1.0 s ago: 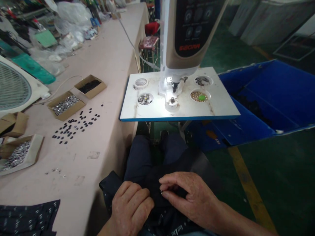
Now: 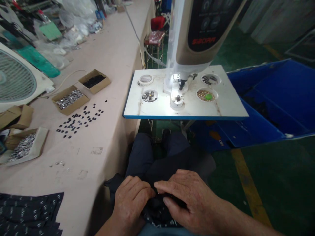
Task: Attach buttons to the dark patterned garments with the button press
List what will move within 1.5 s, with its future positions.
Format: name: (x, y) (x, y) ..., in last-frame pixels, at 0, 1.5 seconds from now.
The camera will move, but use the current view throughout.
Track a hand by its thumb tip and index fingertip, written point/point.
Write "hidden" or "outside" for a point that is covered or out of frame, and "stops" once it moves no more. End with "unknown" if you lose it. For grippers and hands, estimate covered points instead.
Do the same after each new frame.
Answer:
dark patterned garment: (160, 206) (160, 181)
left hand: (149, 193)/(154, 198) (163, 190)/(160, 192)
right hand: (166, 199)/(154, 187) (167, 186)/(154, 165)

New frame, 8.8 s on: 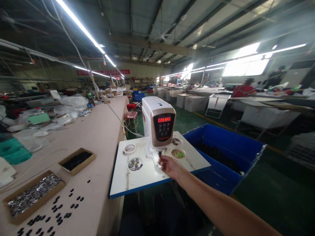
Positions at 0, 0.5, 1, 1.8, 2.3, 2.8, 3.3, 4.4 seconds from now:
dark patterned garment: hidden hidden outside (186, 235) (173, 203) (167, 184) stops
right hand: (161, 157)/(161, 157) (161, 155)/(160, 157) outside/(159, 214) (175, 202)/(176, 208) (166, 173)/(169, 177) (161, 157)/(162, 160) (159, 157)/(160, 160) (161, 157)/(159, 159)

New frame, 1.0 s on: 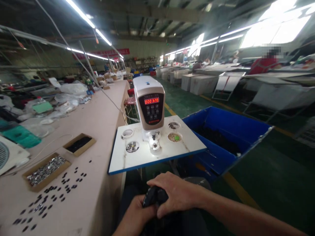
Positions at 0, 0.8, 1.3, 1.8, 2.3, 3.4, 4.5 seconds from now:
dark patterned garment: (165, 216) (171, 205) (164, 181) (161, 165) (160, 165) (159, 166) (160, 169)
left hand: (163, 209)/(159, 209) (166, 188)/(165, 189) (162, 159)/(161, 160) (157, 146)/(156, 147) (156, 145)/(155, 146) (154, 145)/(152, 146) (153, 146)/(151, 146)
right hand: (160, 219)/(149, 189) (164, 180)/(165, 185) (159, 155)/(162, 159) (156, 142)/(158, 144) (155, 141)/(156, 144) stops

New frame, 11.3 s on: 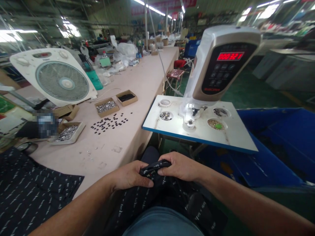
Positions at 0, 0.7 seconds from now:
left hand: (154, 188)/(148, 182) (152, 181)/(153, 180)

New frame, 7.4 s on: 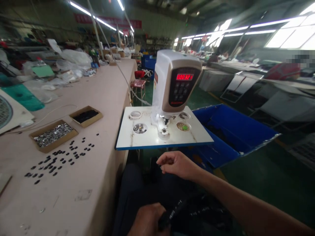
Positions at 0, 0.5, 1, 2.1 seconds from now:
small metal button stud: (161, 167) (164, 215) (165, 222) hidden
right hand: (162, 168)/(158, 165) (169, 214)/(156, 196) (169, 220)/(156, 203) (166, 227)/(153, 212)

